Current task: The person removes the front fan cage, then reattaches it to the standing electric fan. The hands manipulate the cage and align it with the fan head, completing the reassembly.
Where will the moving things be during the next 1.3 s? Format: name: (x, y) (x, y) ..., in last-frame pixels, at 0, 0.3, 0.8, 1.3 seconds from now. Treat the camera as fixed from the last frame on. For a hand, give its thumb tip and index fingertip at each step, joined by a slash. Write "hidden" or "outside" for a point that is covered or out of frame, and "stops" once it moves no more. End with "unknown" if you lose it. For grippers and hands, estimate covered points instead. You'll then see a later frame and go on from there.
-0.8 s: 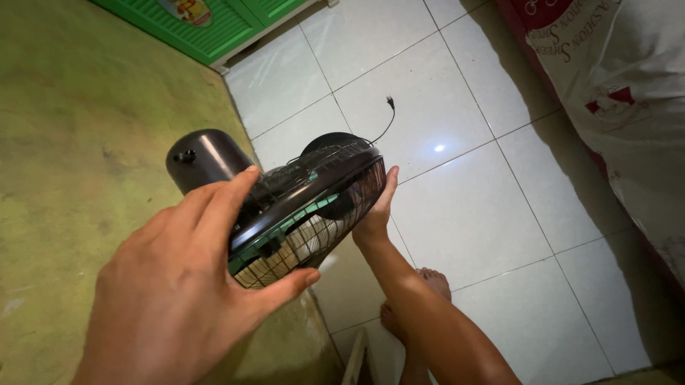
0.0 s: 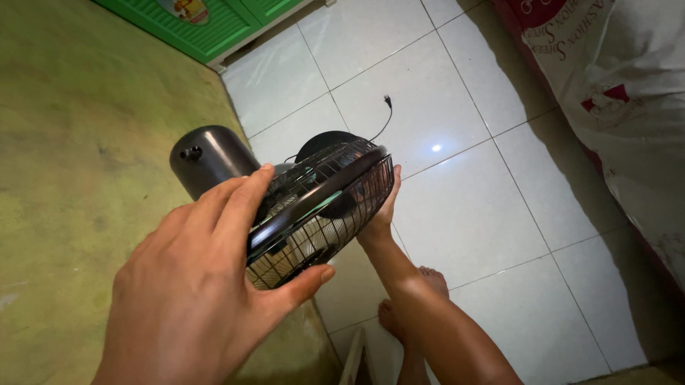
left hand: (319, 272)/(257, 168) (306, 267)/(248, 170) (317, 277)/(249, 169) (322, 284)/(242, 163)
right hand: (394, 170)/(358, 158) (387, 166)/(367, 144) (401, 166)/(363, 147) (414, 163)/(385, 138)

